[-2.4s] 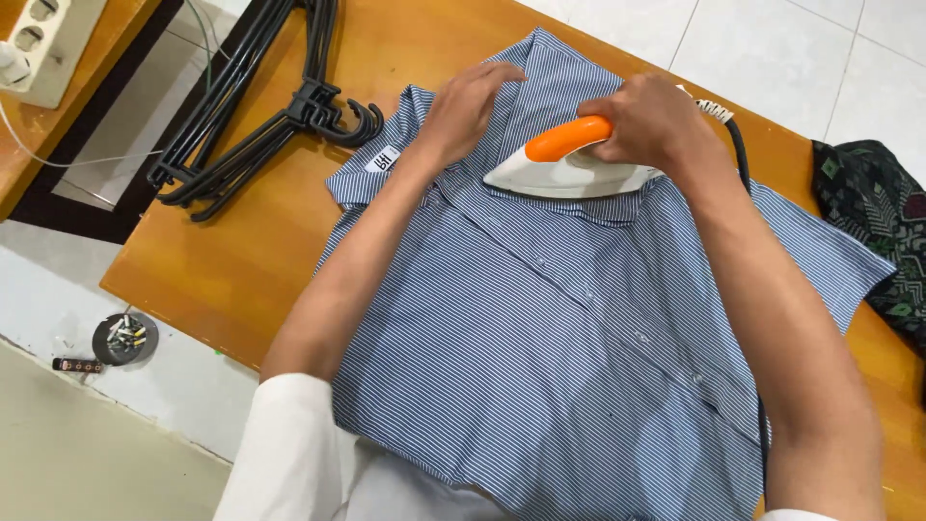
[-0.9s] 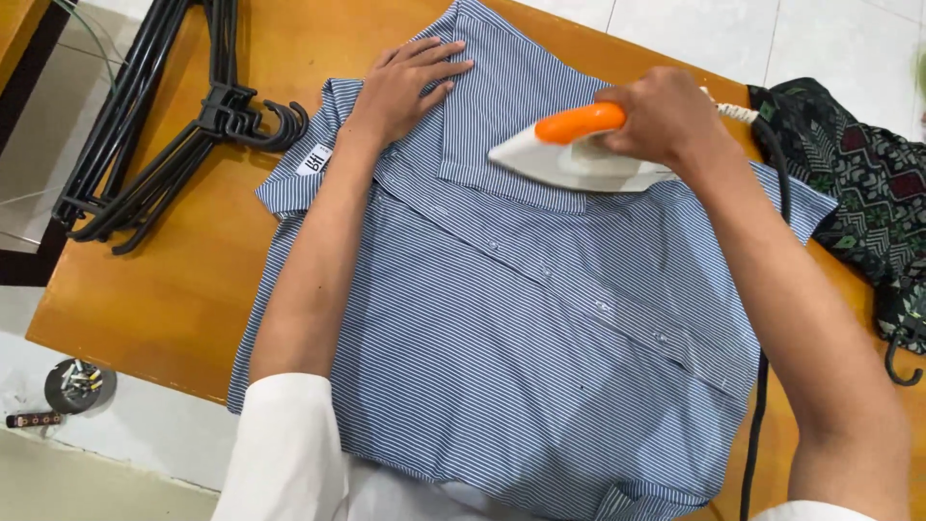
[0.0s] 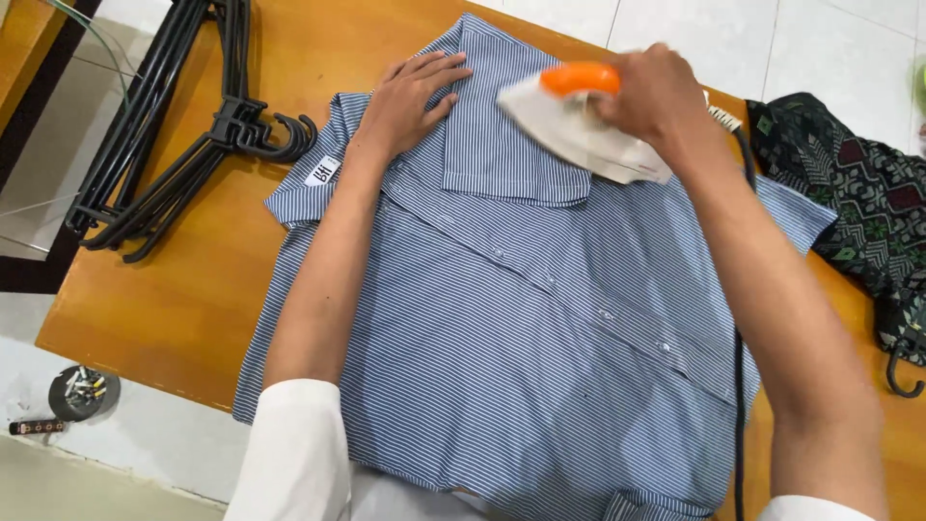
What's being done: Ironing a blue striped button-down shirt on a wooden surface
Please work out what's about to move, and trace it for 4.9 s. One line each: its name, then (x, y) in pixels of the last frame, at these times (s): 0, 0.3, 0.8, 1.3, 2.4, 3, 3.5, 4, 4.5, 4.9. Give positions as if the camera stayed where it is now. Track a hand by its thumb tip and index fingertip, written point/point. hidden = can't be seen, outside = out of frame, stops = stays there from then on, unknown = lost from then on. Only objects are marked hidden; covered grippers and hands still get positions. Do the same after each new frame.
white iron with orange handle: (590, 123) (574, 105) (548, 114) (545, 89) (526, 127) (553, 172) (603, 150) (566, 88) (532, 87) (528, 116)
left hand: (457, 95)/(472, 70) (456, 93)/(464, 59) (430, 73)/(452, 43) (430, 68)/(444, 40) (468, 65)/(473, 28) (465, 64)/(471, 28) (468, 63)/(474, 28) (442, 53)/(463, 22) (437, 41)/(460, 16) (428, 42)/(469, 27)
right hand: (603, 98)/(607, 89) (585, 79)/(594, 73) (555, 89)/(558, 70) (551, 60)/(565, 50) (529, 110)/(530, 95) (565, 154)/(572, 152) (603, 136)/(616, 132) (574, 57)/(585, 53) (536, 62)/(541, 48) (534, 96)/(544, 82)

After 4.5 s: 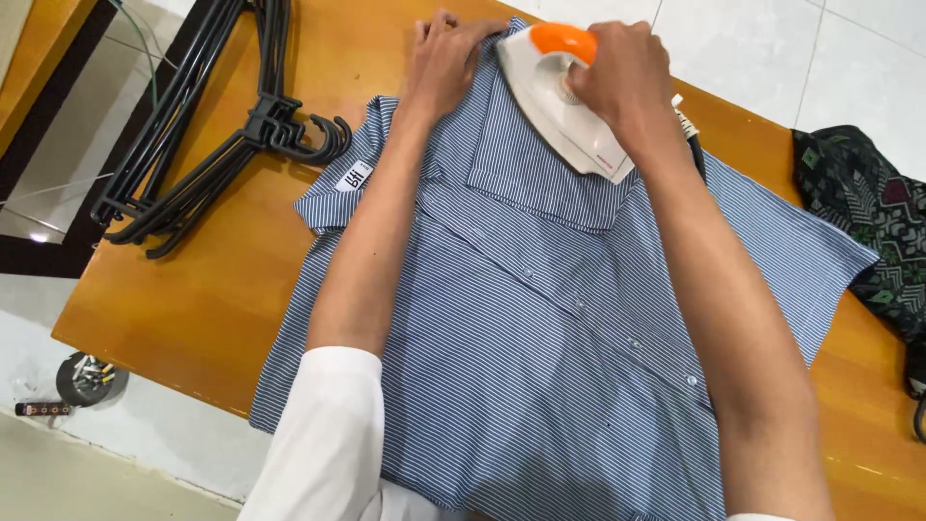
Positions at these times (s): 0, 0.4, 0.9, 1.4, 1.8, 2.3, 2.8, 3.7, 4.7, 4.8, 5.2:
white iron with orange handle: (573, 100) (567, 130) (557, 166) (601, 158) (656, 162) (649, 175) (656, 120) (582, 105) (576, 124) (565, 140) (563, 137)
right hand: (581, 75)/(587, 60) (576, 109)/(587, 96) (571, 145)/(578, 140) (613, 143)/(620, 132) (657, 149)/(677, 139) (665, 159)/(677, 153) (669, 98)/(682, 100) (592, 88)/(596, 72) (583, 95)/(604, 80) (572, 115)/(586, 103) (569, 112)/(575, 96)

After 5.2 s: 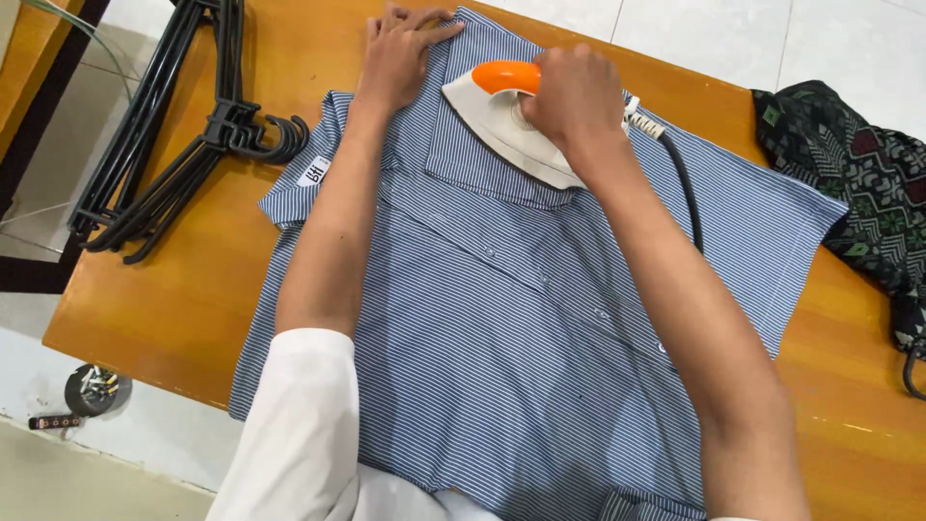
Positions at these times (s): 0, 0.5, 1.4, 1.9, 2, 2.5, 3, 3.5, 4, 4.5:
white iron with orange handle: (524, 124) (533, 122) (584, 151) (585, 78) (579, 81) (557, 74) (549, 63) (539, 74) (526, 110) (518, 128)
left hand: (433, 37)/(461, 20) (430, 36)/(461, 19) (474, 67)/(466, 23) (471, 53)/(462, 20) (479, 52)/(459, 40) (456, 153)/(455, 152) (443, 164)/(444, 154) (449, 177)/(452, 164) (439, 146)/(435, 136) (399, 111)/(408, 96)
right hand: (526, 99)/(531, 82) (541, 96)/(553, 85) (595, 131)/(606, 128) (594, 49)/(609, 50) (586, 49)/(604, 49) (568, 49)/(583, 43) (558, 31)/(573, 25) (548, 47)/(550, 36) (535, 84)/(542, 77) (528, 109)/(535, 97)

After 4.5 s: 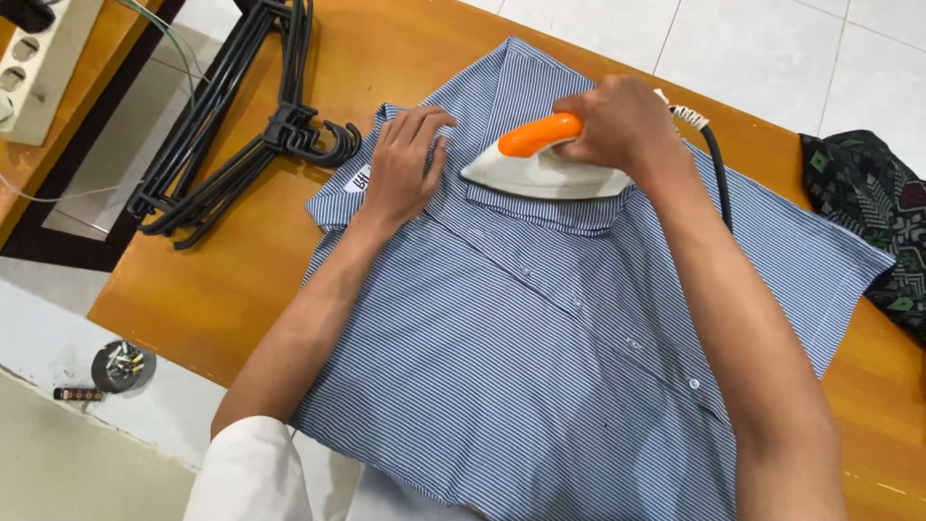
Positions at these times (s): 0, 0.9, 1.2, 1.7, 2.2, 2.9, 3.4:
white iron with orange handle: (556, 159) (545, 184) (565, 146) (561, 185) (567, 206) (674, 118) (867, 239)
left hand: (445, 136)/(455, 122) (439, 139)/(454, 127) (444, 153)/(482, 126) (514, 105)/(531, 74) stops
right hand: (568, 142)/(576, 131) (559, 157)/(566, 152) (574, 131)/(581, 119) (573, 165)/(580, 162) (583, 192)/(590, 190) (696, 85)/(713, 83) (894, 231)/(923, 251)

